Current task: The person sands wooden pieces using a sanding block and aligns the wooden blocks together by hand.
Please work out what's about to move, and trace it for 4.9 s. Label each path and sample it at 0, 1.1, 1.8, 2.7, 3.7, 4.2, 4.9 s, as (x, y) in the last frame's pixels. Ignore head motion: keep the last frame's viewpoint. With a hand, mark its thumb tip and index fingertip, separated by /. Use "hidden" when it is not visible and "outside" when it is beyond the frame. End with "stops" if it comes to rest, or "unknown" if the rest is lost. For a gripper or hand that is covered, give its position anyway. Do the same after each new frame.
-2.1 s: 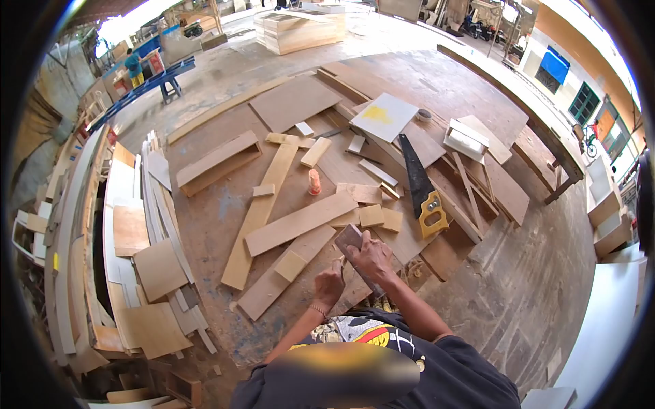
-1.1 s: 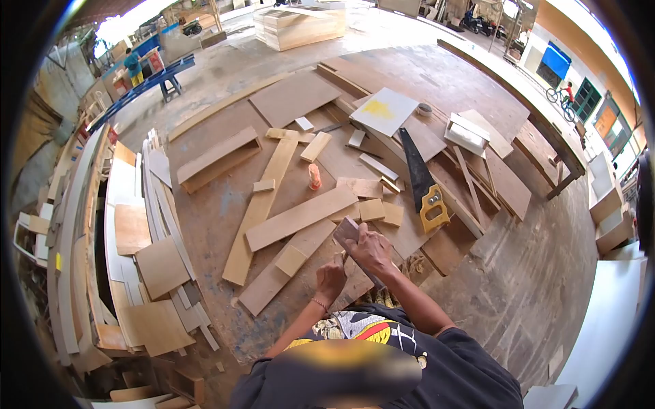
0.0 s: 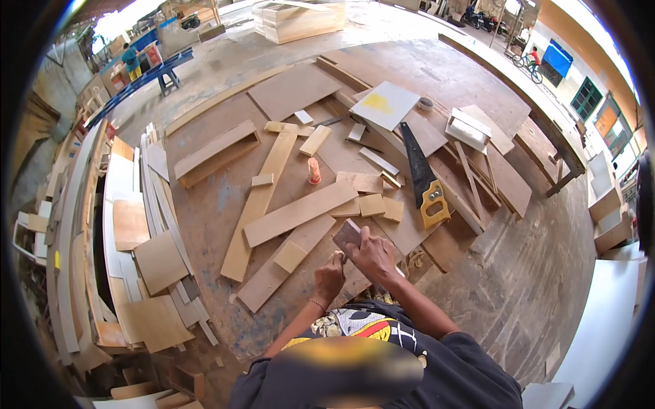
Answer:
dark brown sanding block: (360, 249) (359, 245) (358, 247) (354, 245) (351, 242) (348, 245) (354, 246)
right hand: (350, 245)/(366, 239) (348, 238)/(363, 231) (347, 240)/(362, 234) (345, 240)/(359, 234) (343, 231)/(357, 227) (341, 236)/(355, 231) (345, 238)/(360, 233)

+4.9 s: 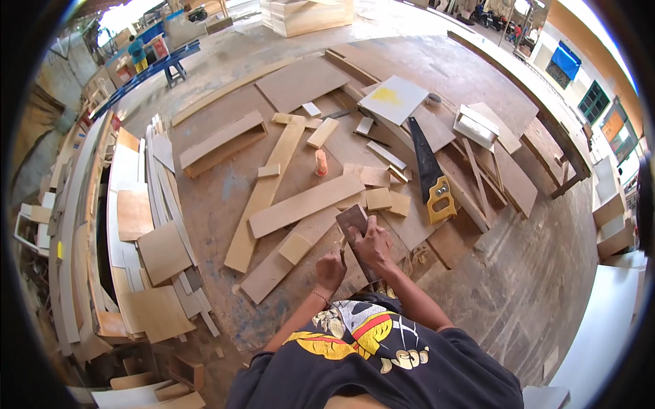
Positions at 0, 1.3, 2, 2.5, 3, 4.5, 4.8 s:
dark brown sanding block: (360, 239) (362, 240) (355, 245) (353, 248) (365, 239) (340, 235) (350, 246)
small light wooden pieces: (342, 248) (343, 251) (339, 251) (335, 254) (341, 248) (325, 242) (328, 243)
left hand: (338, 255)/(337, 246) (339, 256)/(339, 248) (340, 252)/(337, 245) (337, 256)/(335, 250) (337, 255)/(337, 245) (325, 253)/(327, 245) (322, 253)/(325, 247)
right hand: (351, 230)/(366, 226) (353, 230)/(368, 226) (344, 239)/(361, 231) (345, 242)/(360, 236) (359, 227)/(373, 223) (330, 231)/(339, 226) (345, 240)/(349, 235)

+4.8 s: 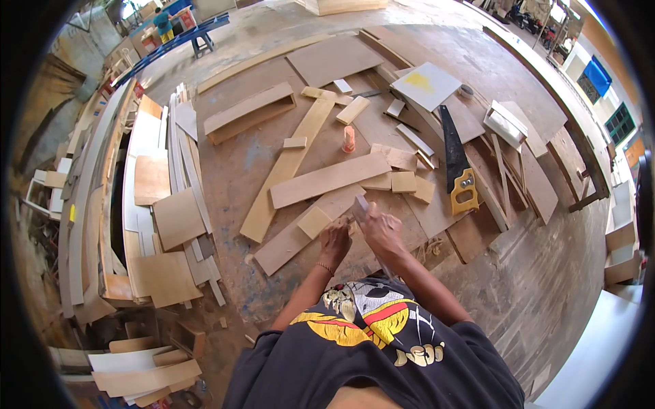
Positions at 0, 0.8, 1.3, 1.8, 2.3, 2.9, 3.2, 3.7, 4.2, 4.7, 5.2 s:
dark brown sanding block: (372, 226) (377, 231) (374, 231) (382, 235) (379, 235) (390, 241) (366, 222) (366, 219) stops
right hand: (368, 219)/(372, 214) (369, 229)/(380, 222) (366, 227)/(377, 219) (375, 233)/(386, 223) (372, 232)/(383, 224) (382, 234)/(393, 229) (357, 220)/(369, 212) (358, 215)/(371, 208) (361, 215)/(372, 210) (360, 216)/(373, 209) (357, 212)/(368, 203)

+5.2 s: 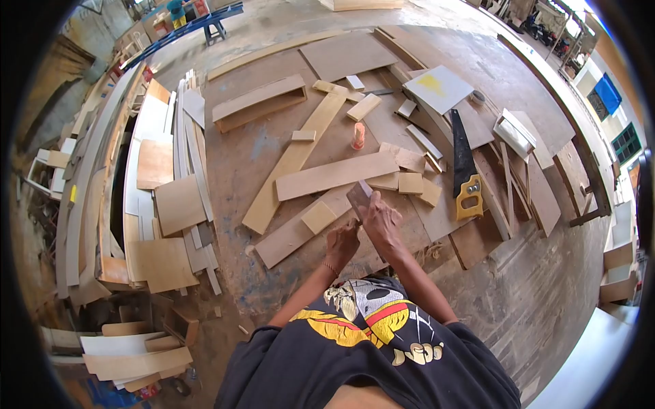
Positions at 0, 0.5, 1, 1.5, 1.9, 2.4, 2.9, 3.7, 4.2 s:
dark brown sanding block: (372, 213) (374, 212) (374, 211) (372, 212) (373, 210) (374, 213) (371, 213) (377, 225) (377, 225)
right hand: (363, 210)/(376, 202) (366, 210)/(379, 203) (366, 210)/(378, 203) (364, 210)/(377, 203) (363, 205)/(376, 199) (365, 206)/(377, 201) (363, 210)/(375, 202) (368, 218)/(381, 214) (368, 219)/(381, 214)

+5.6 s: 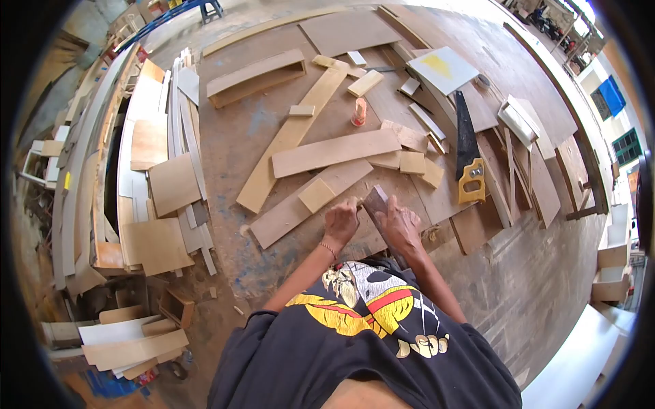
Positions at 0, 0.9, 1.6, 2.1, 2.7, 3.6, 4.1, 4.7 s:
dark brown sanding block: (387, 218) (388, 207) (384, 207) (377, 216) (379, 205) (379, 207) (379, 218) (384, 208)
small light wooden pieces: (357, 203) (351, 208) (355, 221) (355, 225) (361, 227) stops
left hand: (357, 209)/(355, 207) (350, 215)/(346, 206) (357, 215)/(363, 210) (360, 232)/(355, 218) (363, 237)/(361, 221) (366, 237)/(363, 221) (365, 236)/(362, 221) (373, 233)/(368, 221)
right hand: (381, 210)/(394, 205) (384, 198)/(396, 194) (381, 193)/(391, 190) (370, 212)/(384, 202) (366, 204)/(389, 198) (366, 203)/(389, 198) (366, 214)/(389, 205) (370, 201)/(392, 196)

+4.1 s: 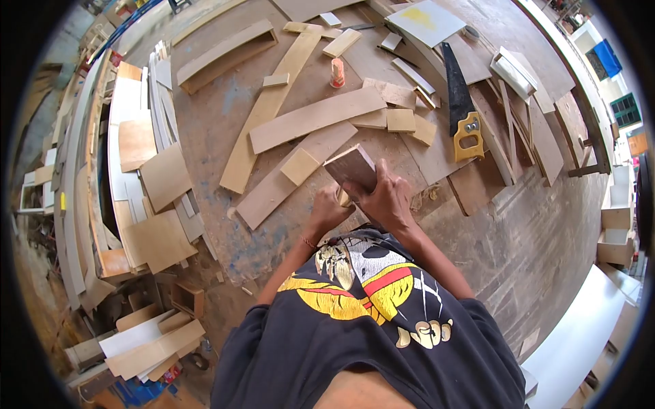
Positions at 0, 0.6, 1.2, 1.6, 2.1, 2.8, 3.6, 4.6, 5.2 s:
dark brown sanding block: (364, 185) (370, 173) (367, 171) (371, 170) (359, 182) (352, 172) (345, 183) (353, 166) (337, 181)
small light wooden pieces: (345, 197) (347, 193) (347, 190) (347, 192) (329, 189) (328, 188) (318, 187) (336, 192) (314, 188)
left hand: (353, 205)/(349, 189) (361, 201)/(355, 188) (350, 197)/(350, 183) (363, 213)/(348, 181) (353, 206)/(332, 178) (346, 205)/(329, 176) (342, 202)/(321, 171) (353, 214)/(335, 179) (336, 204)/(320, 177)
right hand: (349, 182)/(375, 170) (354, 167)/(378, 160) (352, 164)/(378, 159) (356, 161)/(380, 155) (343, 179)/(367, 170) (334, 168)/(361, 156) (328, 179)/(353, 163) (335, 163)/(361, 151) (319, 180)/(344, 163)

